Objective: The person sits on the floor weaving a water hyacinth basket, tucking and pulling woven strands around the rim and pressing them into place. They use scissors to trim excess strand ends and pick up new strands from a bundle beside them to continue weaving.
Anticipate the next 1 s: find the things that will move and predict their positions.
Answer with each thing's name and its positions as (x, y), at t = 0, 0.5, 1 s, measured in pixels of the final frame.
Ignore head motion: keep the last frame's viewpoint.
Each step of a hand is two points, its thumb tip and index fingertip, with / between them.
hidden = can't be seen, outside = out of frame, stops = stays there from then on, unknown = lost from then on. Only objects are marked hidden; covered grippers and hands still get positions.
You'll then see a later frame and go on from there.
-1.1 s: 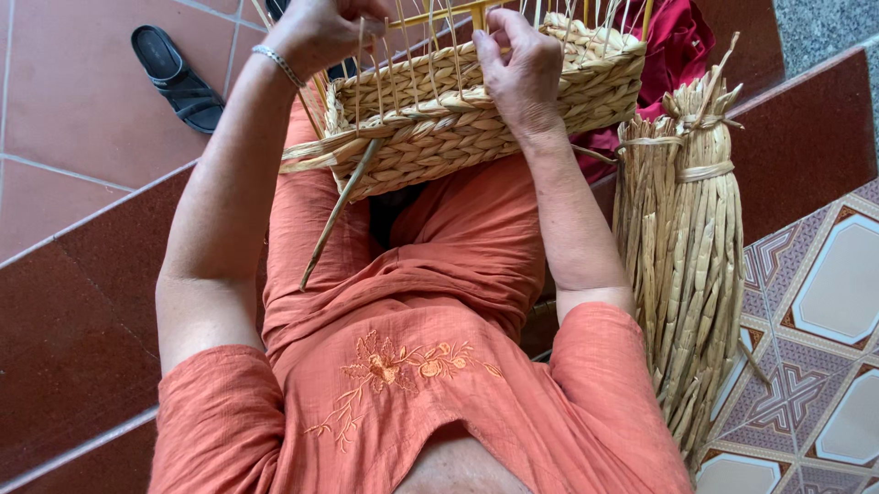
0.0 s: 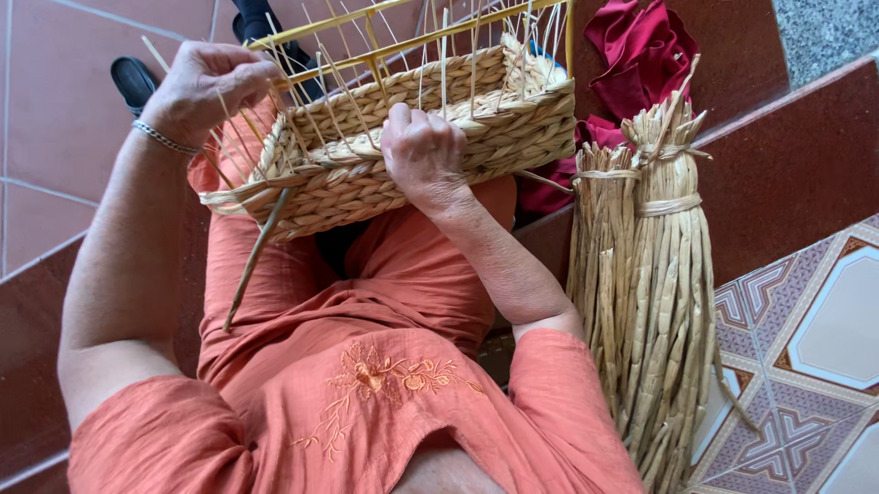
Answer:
left hand: (274, 72)/(278, 79) (294, 76)/(291, 82) (242, 150)/(240, 146)
right hand: (396, 118)/(402, 129) (412, 121)/(416, 110) (372, 121)/(374, 115)

